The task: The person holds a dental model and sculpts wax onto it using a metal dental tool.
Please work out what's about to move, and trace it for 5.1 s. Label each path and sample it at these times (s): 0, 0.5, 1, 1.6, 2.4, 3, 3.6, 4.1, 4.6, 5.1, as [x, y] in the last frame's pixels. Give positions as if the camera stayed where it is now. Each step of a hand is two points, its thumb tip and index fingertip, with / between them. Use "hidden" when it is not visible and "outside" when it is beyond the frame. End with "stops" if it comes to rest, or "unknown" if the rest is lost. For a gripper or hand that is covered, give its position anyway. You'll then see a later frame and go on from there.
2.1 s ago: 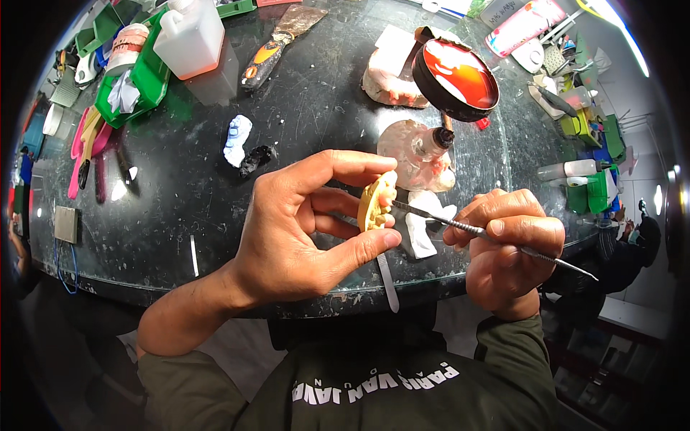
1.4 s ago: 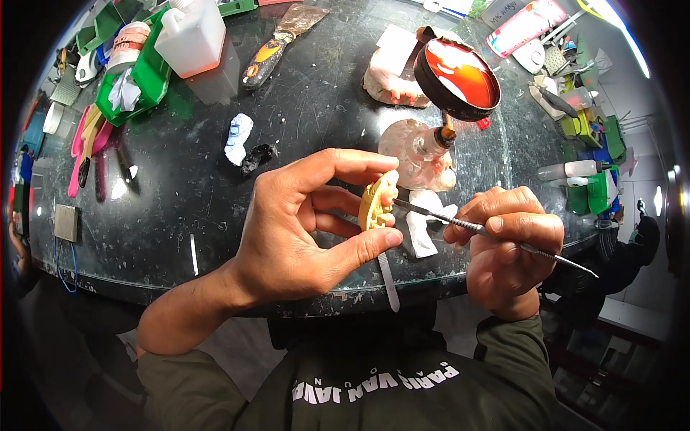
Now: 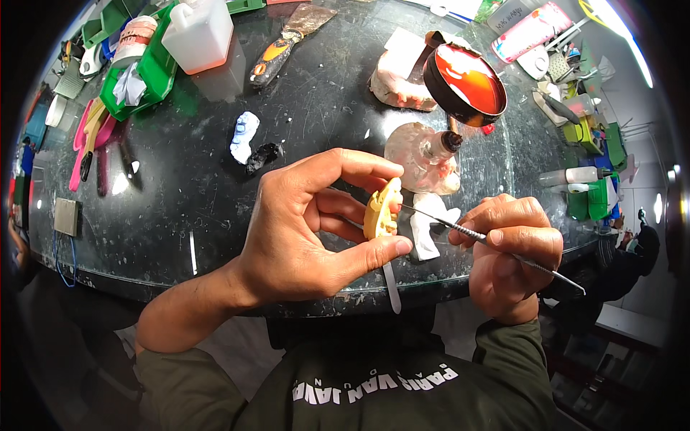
yellow dental model: [382, 209] [376, 205] [376, 203] [376, 203] [377, 200] [386, 195] [378, 196] [377, 198] [370, 195] [370, 187]
double-ended metal wax carver: [493, 241] [536, 199] [528, 208] [480, 241] [482, 239] [479, 242] [476, 239] [477, 237] [527, 186] [568, 156]
left hand: [393, 244]/[397, 169] [392, 240]/[389, 164] [395, 241]/[384, 161] [398, 242]/[383, 159] [393, 238]/[386, 157] [399, 235]/[394, 151] [396, 238]/[382, 155] [395, 239]/[386, 159] [381, 223]/[382, 153] [375, 207]/[382, 153]
right hand: [506, 263]/[492, 235] [540, 212]/[547, 185] [526, 208]/[527, 196] [476, 234]/[475, 236] [477, 234]/[481, 236] [477, 238]/[474, 235] [478, 239]/[471, 238] [481, 237]/[474, 236] [531, 193]/[543, 186] [582, 160]/[571, 140]

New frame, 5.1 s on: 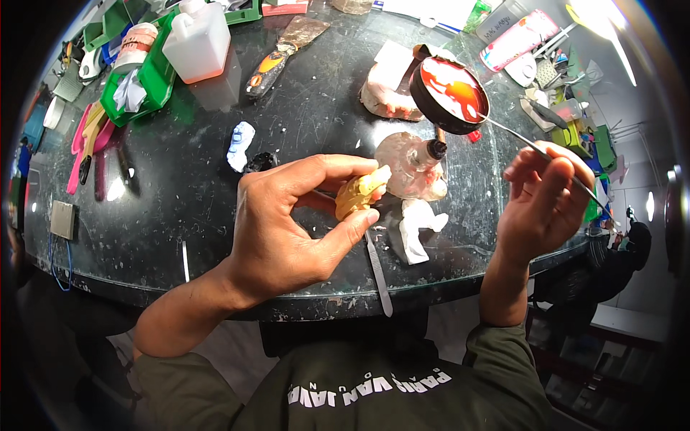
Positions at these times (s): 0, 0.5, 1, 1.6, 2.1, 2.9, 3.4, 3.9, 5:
yellow dental model: [361, 193] [363, 196] [362, 202] [359, 198] [360, 199] [361, 201] [362, 201] [354, 195] [364, 208]
double-ended metal wax carver: [550, 158] [547, 188] [480, 231] [470, 230] [469, 233] [470, 235] [476, 231] [533, 160] [466, 245]
right hand: [563, 162]/[552, 144] [573, 205]/[558, 173] [496, 232]/[494, 211] [487, 240]/[482, 217] [476, 239]/[471, 221] [483, 249]/[480, 222] [495, 242]/[493, 219] [536, 158]/[534, 138] [480, 265]/[476, 236]

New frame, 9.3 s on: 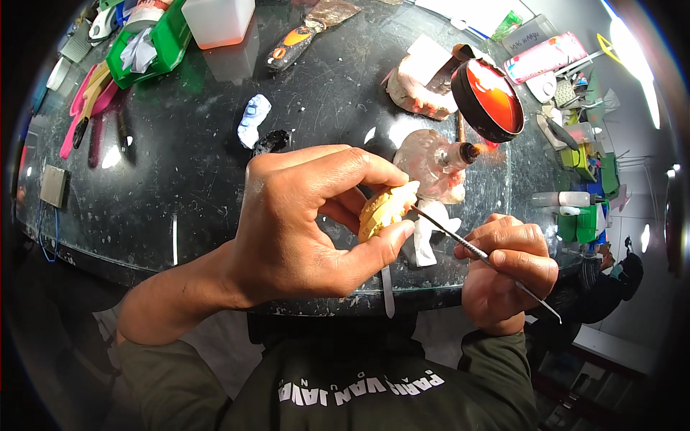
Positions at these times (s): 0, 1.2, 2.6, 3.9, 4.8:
yellow dental model: hidden hidden [387, 208] [398, 184] [392, 185]
double-ended metal wax carver: [488, 260] [486, 261] [490, 260] [491, 246] [479, 249]
right hand: [498, 274]/[497, 251] [493, 278]/[498, 251] [497, 278]/[500, 251] [488, 240]/[501, 237] [470, 248]/[490, 242]

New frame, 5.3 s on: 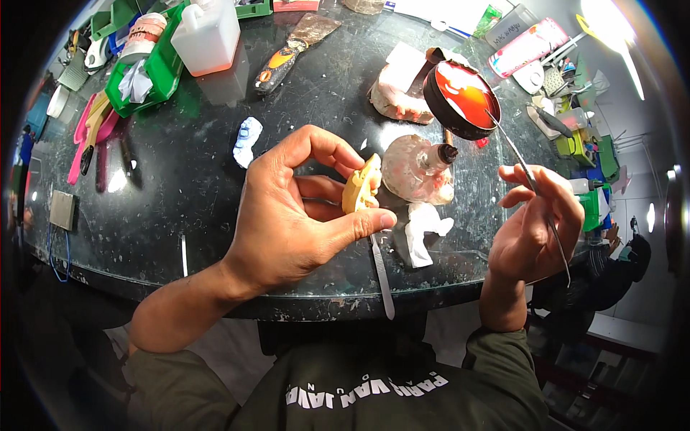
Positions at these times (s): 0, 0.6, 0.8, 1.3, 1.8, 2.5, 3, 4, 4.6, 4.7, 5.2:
yellow dental model: [362, 185] [366, 180] [372, 181] [371, 181] [369, 179] [385, 208] [386, 214] [386, 213] [394, 207] [393, 205] [390, 210]
double-ended metal wax carver: [538, 193] [483, 216] [462, 234] [449, 243] [530, 198] [460, 267] [459, 274] [457, 270] [526, 196] [523, 202] [473, 260]
left hand: [383, 216]/[358, 161] [380, 208]/[360, 155] [385, 206]/[368, 159] [385, 209]/[367, 158] [381, 203]/[365, 155] [396, 244]/[384, 184] [394, 246]/[386, 189] [393, 246]/[388, 190] [397, 230]/[397, 189] [397, 232]/[397, 187] [397, 248]/[387, 185]
right hand: [537, 195]/[549, 169] [480, 223]/[493, 209] [444, 235]/[466, 221] [436, 243]/[446, 228] [520, 188]/[533, 176] [435, 250]/[459, 247] [434, 253]/[453, 251] [437, 256]/[451, 251] [510, 169]/[527, 160] [500, 167]/[513, 159] [457, 246]/[468, 241]

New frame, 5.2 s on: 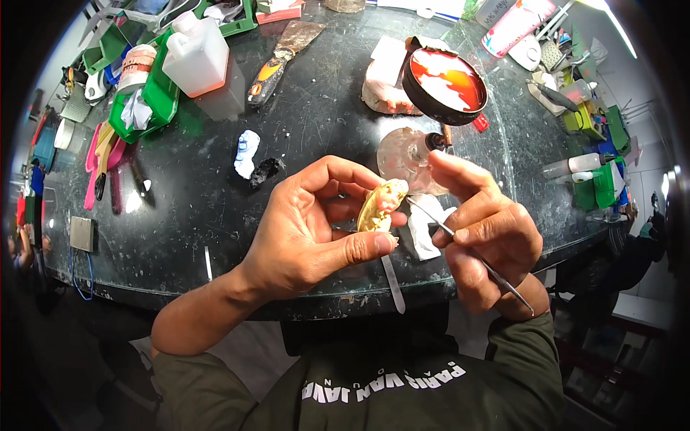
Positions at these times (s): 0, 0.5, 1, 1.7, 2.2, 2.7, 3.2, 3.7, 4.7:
yellow dental model: [382, 207] [381, 209] [375, 201] [383, 212] [381, 213] [376, 213] [367, 207] stops
double-ended metal wax carver: [471, 250] [480, 258] [528, 196] [469, 260] [465, 260] [469, 255] [504, 213] [471, 243] [454, 256]
left hand: [391, 244]/[378, 182] [391, 247]/[380, 184] [380, 237]/[371, 177] [394, 246]/[379, 184] [393, 248]/[379, 188] [392, 248]/[381, 189] [381, 229]/[375, 179] [382, 232]/[376, 178] [382, 236]/[375, 185]
right hand: [455, 237]/[462, 232] [452, 246]/[466, 239] [503, 160]/[514, 151] [439, 245]/[462, 240] [435, 244]/[458, 242] [442, 243]/[460, 234] [483, 188]/[502, 178] [451, 219]/[468, 222] [441, 240]/[446, 246]

